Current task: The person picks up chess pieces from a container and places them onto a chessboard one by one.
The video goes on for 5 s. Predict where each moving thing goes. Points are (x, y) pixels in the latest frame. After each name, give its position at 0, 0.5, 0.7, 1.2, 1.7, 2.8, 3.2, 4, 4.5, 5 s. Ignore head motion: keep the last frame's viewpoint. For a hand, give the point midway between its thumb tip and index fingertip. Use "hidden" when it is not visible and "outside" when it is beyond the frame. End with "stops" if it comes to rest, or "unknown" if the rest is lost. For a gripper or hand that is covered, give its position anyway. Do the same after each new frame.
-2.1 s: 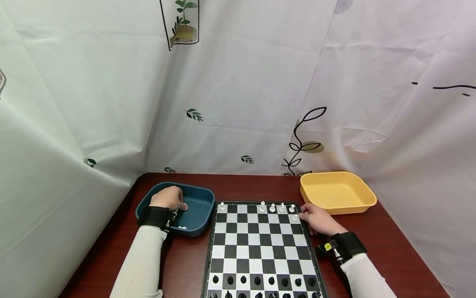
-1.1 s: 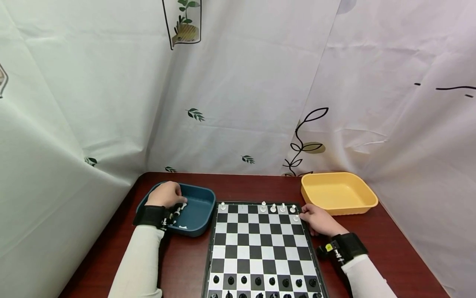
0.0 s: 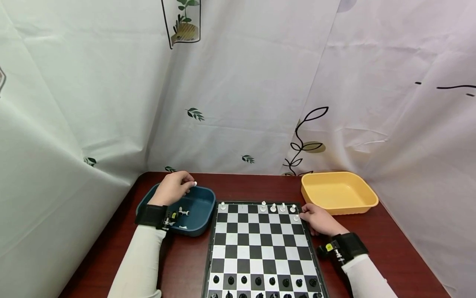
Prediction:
white pawn: (195, 183) (214, 186) (226, 188) (249, 196) (270, 205) (286, 215) stops
left hand: (194, 185) (215, 186) (227, 188) (252, 196) (274, 208) (289, 218) (289, 218) (276, 205) (249, 190) (221, 184)

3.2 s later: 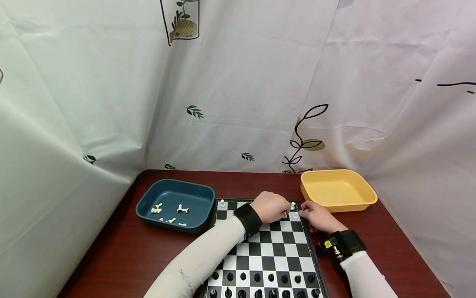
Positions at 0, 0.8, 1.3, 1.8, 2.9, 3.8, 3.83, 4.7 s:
left hand: (288, 216) (276, 203) (248, 188) (220, 182) (177, 186) (164, 201) (164, 201) (160, 205)

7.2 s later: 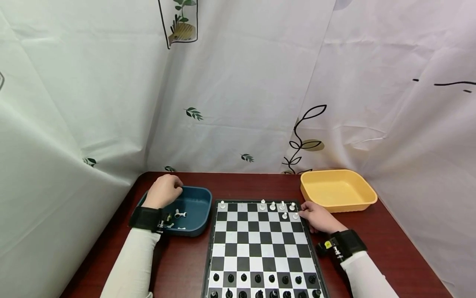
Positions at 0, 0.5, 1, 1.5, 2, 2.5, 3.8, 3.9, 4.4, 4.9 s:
left hand: (180, 189) (197, 186) (222, 190) (250, 200) (266, 206) (274, 213) (279, 215) (279, 213) (259, 198) (228, 189)

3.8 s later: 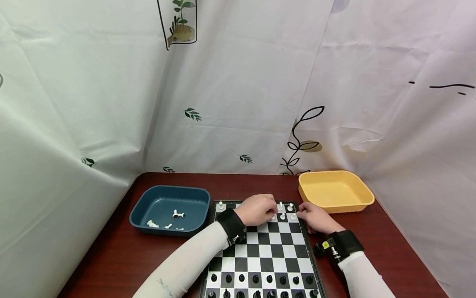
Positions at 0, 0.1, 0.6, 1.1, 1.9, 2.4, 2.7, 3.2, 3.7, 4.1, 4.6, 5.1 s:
left hand: (277, 216) (277, 214) (257, 198) (227, 189) (195, 196) (186, 211) (181, 216) (175, 215) (172, 215) (173, 216) (174, 206) (174, 216)

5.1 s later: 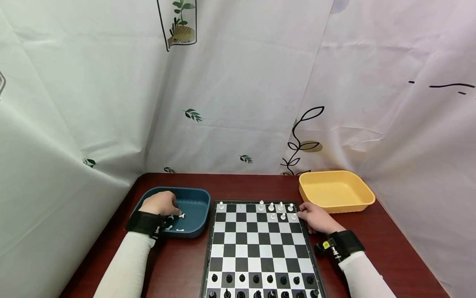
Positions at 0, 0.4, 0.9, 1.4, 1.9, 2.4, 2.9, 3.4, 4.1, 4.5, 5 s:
white bishop: hidden hidden hidden (175, 209) (179, 198) (193, 190) (215, 189) (234, 196) (241, 204) stops
left hand: (175, 216) (174, 219) (167, 214) (177, 205) (181, 197) (194, 190) (217, 189) (237, 195) (244, 203) stops

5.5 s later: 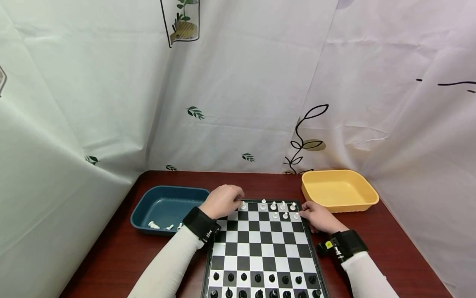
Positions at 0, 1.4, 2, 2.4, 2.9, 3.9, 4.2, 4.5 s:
left hand: (244, 201) (191, 205) (182, 219) (181, 225) (183, 229) (176, 218) (177, 213) (179, 207)

